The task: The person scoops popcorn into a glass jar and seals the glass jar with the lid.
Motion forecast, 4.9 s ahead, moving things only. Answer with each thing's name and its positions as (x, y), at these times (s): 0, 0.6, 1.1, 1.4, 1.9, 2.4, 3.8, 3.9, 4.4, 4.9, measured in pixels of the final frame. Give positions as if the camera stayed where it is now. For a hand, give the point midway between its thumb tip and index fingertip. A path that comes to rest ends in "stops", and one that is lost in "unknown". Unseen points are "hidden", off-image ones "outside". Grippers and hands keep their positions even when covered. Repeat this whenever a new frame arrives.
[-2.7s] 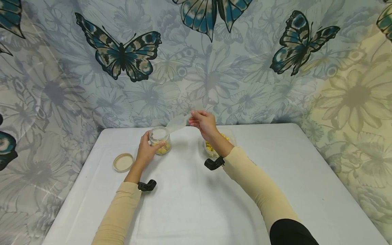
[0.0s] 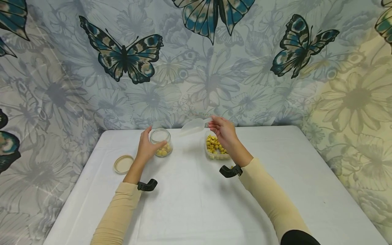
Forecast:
translucent plastic scoop: (195, 126) (205, 125) (213, 125) (218, 126) (225, 127) (229, 130) (229, 138) (230, 139) (231, 143) (226, 145)
left hand: (163, 133) (169, 130) (176, 129) (184, 131) (196, 134) (204, 139) (215, 146) stops
right hand: (217, 116) (228, 115) (237, 114) (242, 115) (247, 117) (250, 117) (239, 128) (241, 128) (248, 132) (244, 136)

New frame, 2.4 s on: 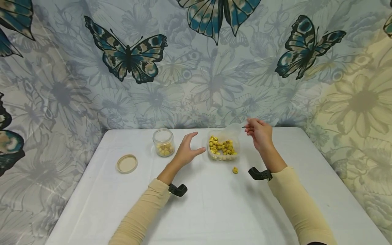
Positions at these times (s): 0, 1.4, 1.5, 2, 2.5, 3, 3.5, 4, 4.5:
translucent plastic scoop: (232, 131) (232, 139) (233, 140) (234, 144) (229, 146) stops
left hand: (207, 140) (218, 147) stops
right hand: (253, 118) (242, 129) (244, 129) (251, 133) (247, 137) stops

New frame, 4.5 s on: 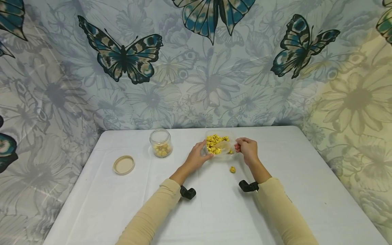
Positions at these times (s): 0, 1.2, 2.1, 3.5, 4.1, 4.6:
right hand: (243, 139) (243, 139) (246, 140) (253, 137) stops

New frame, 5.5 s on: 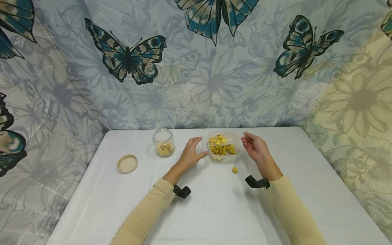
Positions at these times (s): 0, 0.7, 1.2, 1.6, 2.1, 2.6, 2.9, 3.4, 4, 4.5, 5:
translucent plastic scoop: (227, 139) (222, 134) (217, 131) (212, 130) (206, 127) (200, 126) (195, 126) (187, 127) (182, 129) (181, 128) (177, 125)
scoopful of yellow popcorn: (218, 140) (214, 136) (208, 133) (204, 132) (198, 130) (192, 129) (187, 128) (179, 130) (175, 131) (174, 132) (172, 130)
left hand: (211, 144) (203, 140) (197, 137) (190, 135) (182, 132) (175, 131) (171, 132) (166, 135) (167, 137) stops
right hand: (251, 132) (246, 128) (241, 125) (236, 122) (229, 120) (223, 119) (218, 119) (209, 120) (203, 120) (200, 119) (192, 113)

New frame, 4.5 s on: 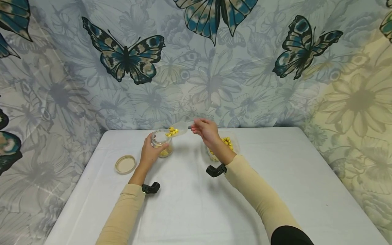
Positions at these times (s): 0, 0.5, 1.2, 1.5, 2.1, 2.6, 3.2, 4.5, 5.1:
translucent plastic scoop: (179, 129) (176, 125) (175, 124) (176, 124) (177, 124) (180, 124) (188, 121) (214, 120) (225, 123)
right hand: (199, 119) (191, 114) (188, 111) (191, 112) (194, 112) (198, 112) (210, 109) (238, 109) (249, 112)

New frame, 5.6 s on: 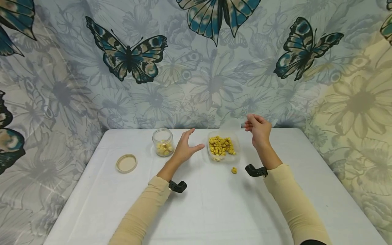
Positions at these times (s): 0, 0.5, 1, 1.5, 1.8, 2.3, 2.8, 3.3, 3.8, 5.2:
translucent plastic scoop: (232, 127) (235, 131) (232, 136) (232, 140) (229, 142) (228, 147) (225, 149) (225, 148) (225, 147) (228, 145)
left hand: (204, 136) (211, 142) (218, 146) stops
right hand: (253, 115) (253, 119) (243, 125) (247, 126) (246, 130) (248, 139) (248, 143) (248, 143) (249, 143) (253, 144)

